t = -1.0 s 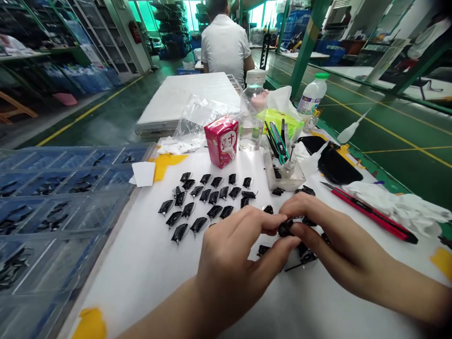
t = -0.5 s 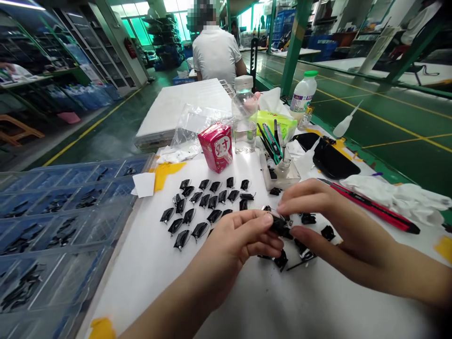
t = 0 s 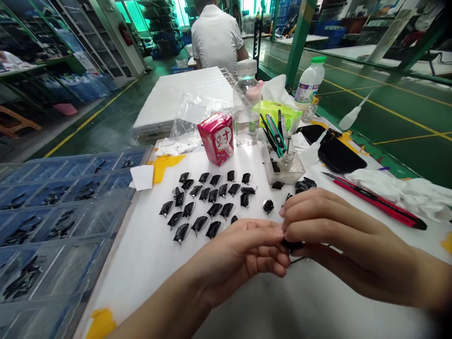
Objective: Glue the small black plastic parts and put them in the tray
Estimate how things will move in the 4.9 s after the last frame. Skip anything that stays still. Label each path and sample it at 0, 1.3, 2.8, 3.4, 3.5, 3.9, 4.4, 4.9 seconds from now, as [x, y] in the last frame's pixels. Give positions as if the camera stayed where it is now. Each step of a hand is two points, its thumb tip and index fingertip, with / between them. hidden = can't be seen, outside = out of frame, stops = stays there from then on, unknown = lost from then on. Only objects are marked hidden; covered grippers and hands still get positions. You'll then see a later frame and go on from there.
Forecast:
small glossy black plastic part: [291, 243] [278, 221] [260, 199] [251, 197] [252, 199] [260, 207] [280, 219] [284, 223]
thin black stick with orange tip: [299, 259] [299, 259] [299, 259] [299, 259] [299, 259] [306, 275] [314, 228] [300, 219]
left hand: [291, 234]/[293, 249] [280, 224]/[287, 225] [270, 199]/[257, 201] [265, 194]/[254, 196] [264, 194]/[255, 197] [278, 209]/[266, 209] [299, 233]/[292, 222] [293, 234]/[295, 230]
right hand: [302, 250]/[281, 246] [287, 227]/[278, 227] [307, 247]/[303, 248] [270, 225]/[265, 224] [279, 233]/[278, 233] [319, 275]/[313, 285] [309, 232]/[302, 238] [302, 226]/[304, 233]

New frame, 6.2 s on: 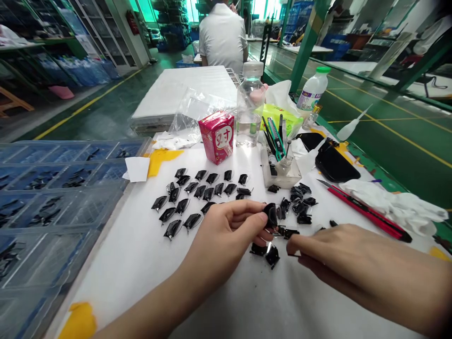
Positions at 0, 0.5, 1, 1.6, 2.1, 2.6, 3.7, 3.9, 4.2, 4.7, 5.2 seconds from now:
small glossy black plastic part: [270, 216] [271, 220] [269, 218] [192, 167] [162, 180] [168, 176] stops
thin black stick with orange tip: [297, 255] [300, 257] [306, 261] [297, 264] [295, 261] [330, 257] stops
small glossy black plastic part: [273, 256] [273, 256] [273, 256] [273, 256] [273, 256] [273, 256] [288, 253] [291, 252] [289, 251] [286, 249] [286, 249]
left hand: [271, 214]/[275, 216] [270, 218]/[273, 223] [269, 223]/[273, 221] [188, 163]/[192, 171] [158, 179]/[165, 180] [248, 228]/[253, 221] [268, 263]/[288, 269] [277, 271]/[300, 276] [279, 270]/[302, 270] [277, 238]/[283, 220] [276, 234]/[282, 218]
right hand: [312, 263]/[295, 262] [309, 254]/[300, 265] [308, 257]/[298, 263] [309, 251]/[293, 254] [303, 252]/[281, 248] [308, 228]/[316, 234] [339, 217]/[338, 219] [312, 204]/[299, 202] [278, 197]/[270, 194] [328, 234]/[331, 230] [312, 239]/[319, 230]

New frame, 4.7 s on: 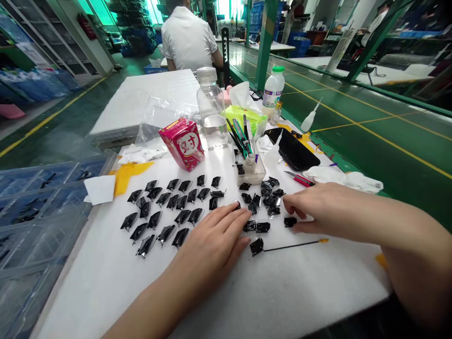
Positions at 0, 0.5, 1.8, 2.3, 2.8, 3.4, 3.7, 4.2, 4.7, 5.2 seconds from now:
small white glue bottle with nozzle: [273, 155] [273, 155] [273, 155] [273, 155] [278, 153] outside outside [422, 119] [398, 120] [451, 117]
left hand: [248, 236]/[254, 217] [247, 232]/[254, 215] [231, 231]/[251, 226] [230, 225]/[245, 221] [221, 219]/[242, 213] [325, 189]/[339, 187] [357, 176]/[369, 169] [357, 152]/[349, 151] [356, 155]/[354, 149] [343, 153]/[336, 155]
right hand: [296, 222]/[298, 218] [282, 230]/[287, 221] [257, 214]/[252, 213] [263, 185]/[261, 190] [267, 159]/[269, 152] [433, 111]/[426, 112] [446, 105]/[432, 121] [393, 108]/[390, 127] [376, 105]/[365, 120] [432, 89]/[407, 103]

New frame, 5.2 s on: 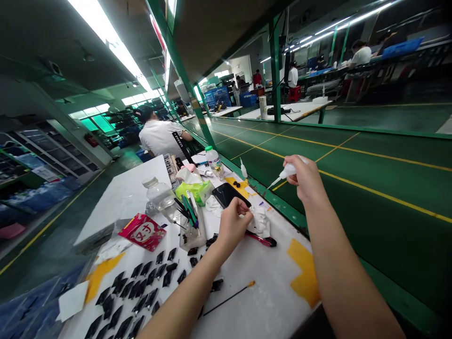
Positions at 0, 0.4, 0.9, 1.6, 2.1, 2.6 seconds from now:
small white glue bottle with nozzle: [291, 169] [269, 174] [223, 208] [218, 215] [216, 218] [220, 217]
left hand: [253, 204]/[250, 208] [229, 234]/[237, 233] [162, 293]/[172, 286] [174, 306]/[186, 296] [140, 310]/[160, 301] outside/[169, 328]
right hand: [277, 155]/[275, 161] [264, 161]/[261, 171] [213, 214]/[217, 206] [212, 225]/[216, 220] [209, 227]/[216, 222] [213, 227]/[216, 218]

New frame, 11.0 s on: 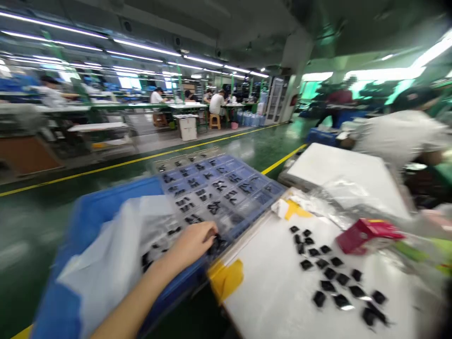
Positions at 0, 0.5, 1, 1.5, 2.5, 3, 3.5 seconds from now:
left hand: [209, 238]/[216, 238] [249, 235]/[252, 239] [334, 305]/[331, 267] [346, 303]/[342, 278] [374, 334]/[364, 315] [344, 317]/[341, 309] [336, 314]/[328, 303]

